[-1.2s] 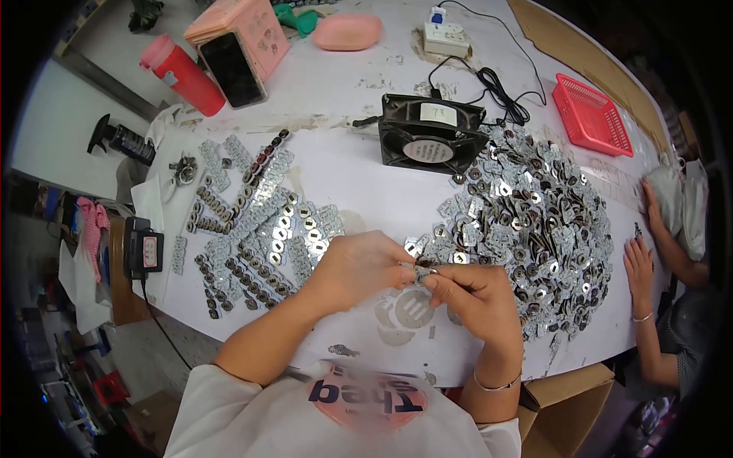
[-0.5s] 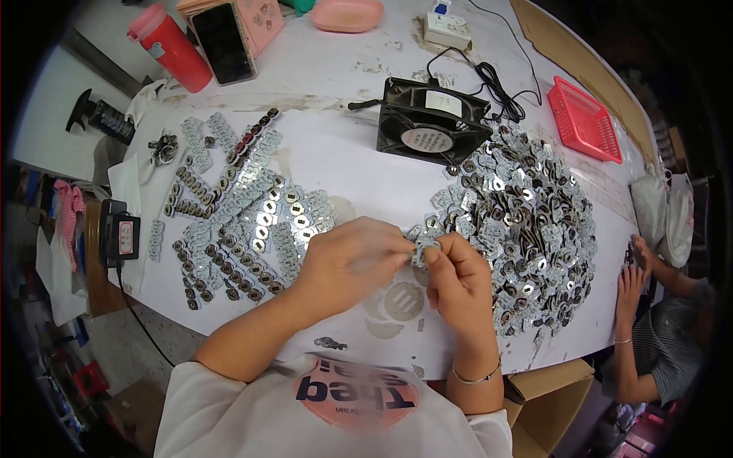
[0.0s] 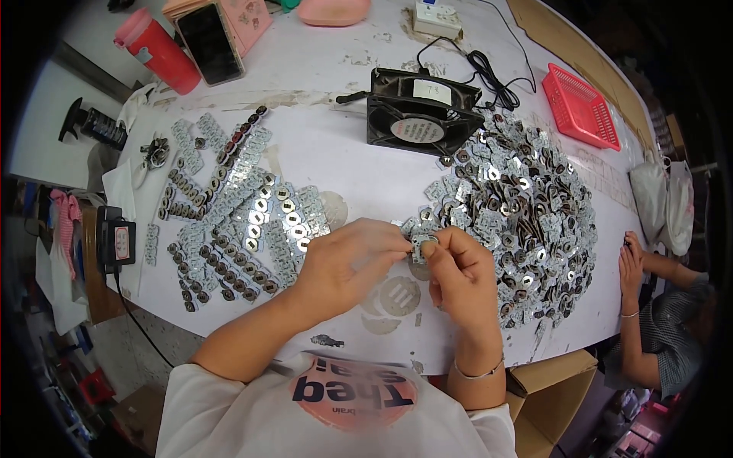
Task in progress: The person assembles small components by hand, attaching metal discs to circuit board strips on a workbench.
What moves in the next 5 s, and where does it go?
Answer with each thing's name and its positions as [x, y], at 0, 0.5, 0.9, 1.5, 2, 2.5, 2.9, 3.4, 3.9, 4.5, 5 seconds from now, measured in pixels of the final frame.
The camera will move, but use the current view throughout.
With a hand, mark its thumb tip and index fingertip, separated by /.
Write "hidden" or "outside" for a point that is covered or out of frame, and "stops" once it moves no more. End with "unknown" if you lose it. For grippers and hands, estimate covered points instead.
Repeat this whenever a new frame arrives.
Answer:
short circuit board pieces with metal discs: [420, 246] [411, 249] [409, 258] [432, 242] [481, 211] hidden hidden hidden hidden hidden hidden
long circuit board strip with metal discs: hidden hidden hidden hidden hidden hidden hidden [372, 231] [382, 251] [376, 272] [384, 247]
left hand: [395, 258]/[402, 243] [389, 257]/[398, 241] [388, 265]/[403, 244] [409, 259]/[409, 245] [255, 151]/[248, 136] [253, 129]/[252, 126] [375, 189]/[375, 178] [379, 241]/[382, 213] [378, 265]/[384, 245] [369, 275]/[376, 263] [378, 258]/[385, 237]
right hand: [426, 248]/[424, 260] [421, 264]/[413, 262] [419, 260]/[411, 267] [441, 241]/[441, 258] [493, 212]/[494, 227] [383, 182]/[389, 170] [305, 206]/[311, 193] [416, 245]/[409, 249] [428, 252]/[421, 254] [406, 273]/[403, 282] [421, 246]/[418, 260]

